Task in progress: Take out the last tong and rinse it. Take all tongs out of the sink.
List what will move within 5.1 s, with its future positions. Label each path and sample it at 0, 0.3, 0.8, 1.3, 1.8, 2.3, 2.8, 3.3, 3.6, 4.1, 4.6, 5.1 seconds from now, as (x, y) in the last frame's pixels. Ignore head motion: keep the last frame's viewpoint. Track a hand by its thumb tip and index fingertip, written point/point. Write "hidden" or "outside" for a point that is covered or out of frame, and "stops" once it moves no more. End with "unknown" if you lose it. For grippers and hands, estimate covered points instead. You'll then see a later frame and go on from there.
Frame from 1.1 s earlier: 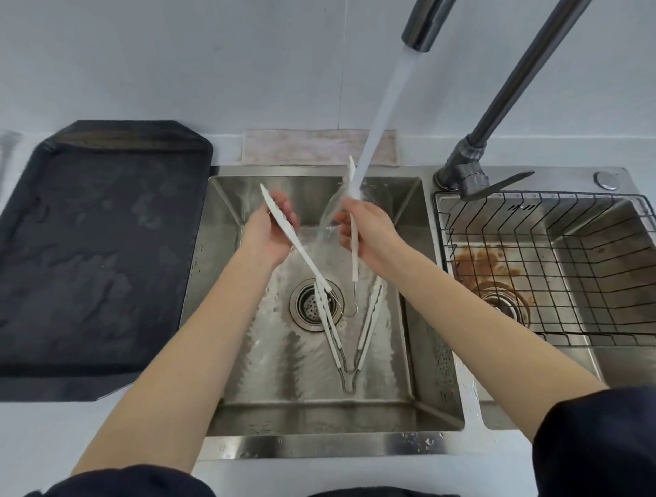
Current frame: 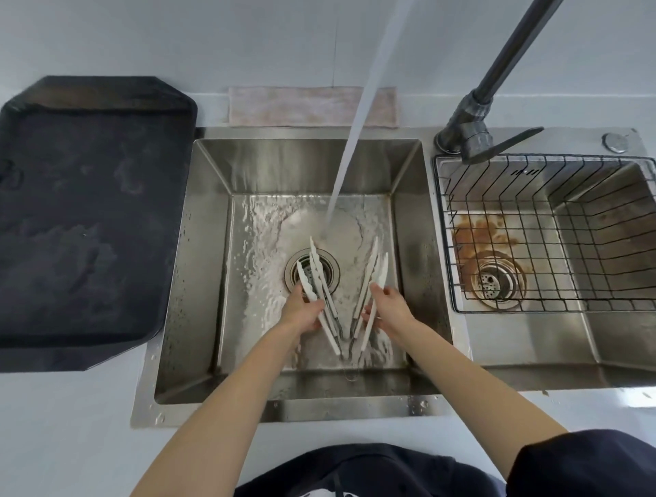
white tongs: (324, 322) (323, 325) (325, 324) (323, 322) (327, 324) (323, 313) (316, 265) (310, 266) (315, 278) (324, 242) (333, 243) (316, 252)
stack of white tongs: (342, 299) (342, 299) (342, 299) (342, 299) (341, 293) (339, 271) (330, 218) (321, 221) (333, 233) (360, 217) (366, 219) (347, 208)
left hand: (323, 303)/(314, 285) (321, 304)/(313, 285) (321, 302)/(316, 281) (320, 300)/(309, 294) (336, 292)/(305, 284) (331, 276)/(328, 272) (318, 217)/(321, 213) (316, 230)/(313, 213) (315, 220)/(321, 219) (357, 147)/(352, 166) (358, 174)/(356, 168) (332, 190)/(329, 185)
right hand: (371, 284)/(369, 292) (372, 289)/(374, 295) (370, 288)/(378, 287) (368, 289)/(378, 287) (351, 292)/(378, 280) (348, 270)/(375, 260) (341, 195)/(345, 200) (323, 167)/(327, 167) (344, 176)/(346, 179) (400, 179)/(385, 187) (395, 190)/(399, 192) (374, 164)/(376, 172)

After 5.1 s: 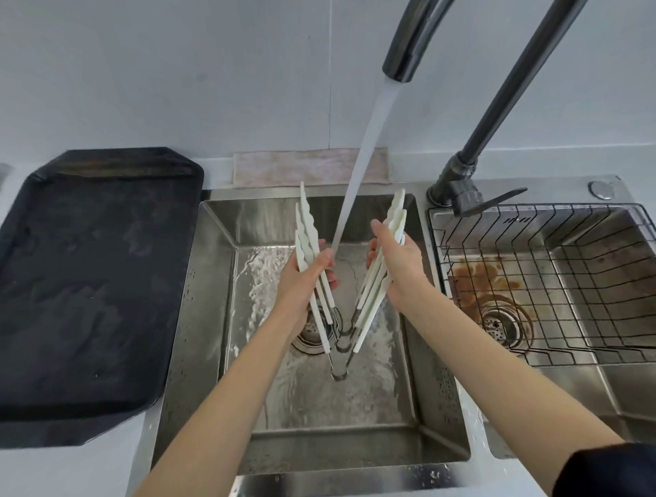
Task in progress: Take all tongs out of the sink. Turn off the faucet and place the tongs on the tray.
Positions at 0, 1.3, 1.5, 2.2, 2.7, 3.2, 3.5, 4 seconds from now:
white tongs: (316, 310) (316, 317) (315, 319) (319, 318) (282, 312) (154, 285) (111, 274) (117, 278)
stack of white tongs: (345, 266) (342, 268) (342, 269) (349, 276) (313, 272) (183, 253) (135, 237) (137, 240)
dark metal faucet handle: (497, 200) (501, 184) (493, 192) (493, 192) (493, 192) (493, 192) (493, 192) hidden
left hand: (330, 249)/(328, 244) (319, 247)/(320, 245) (320, 252)/(320, 249) (334, 268)/(334, 259) (297, 262)/(294, 257) (158, 231)/(162, 235) (117, 229)/(118, 229) (122, 236)/(109, 238)
right hand: (369, 224)/(372, 231) (492, 181)/(499, 179) (382, 237)/(411, 230) (362, 265)/(365, 271) (328, 266)/(331, 274) (198, 237)/(209, 241) (153, 231)/(178, 223) (146, 225)/(170, 229)

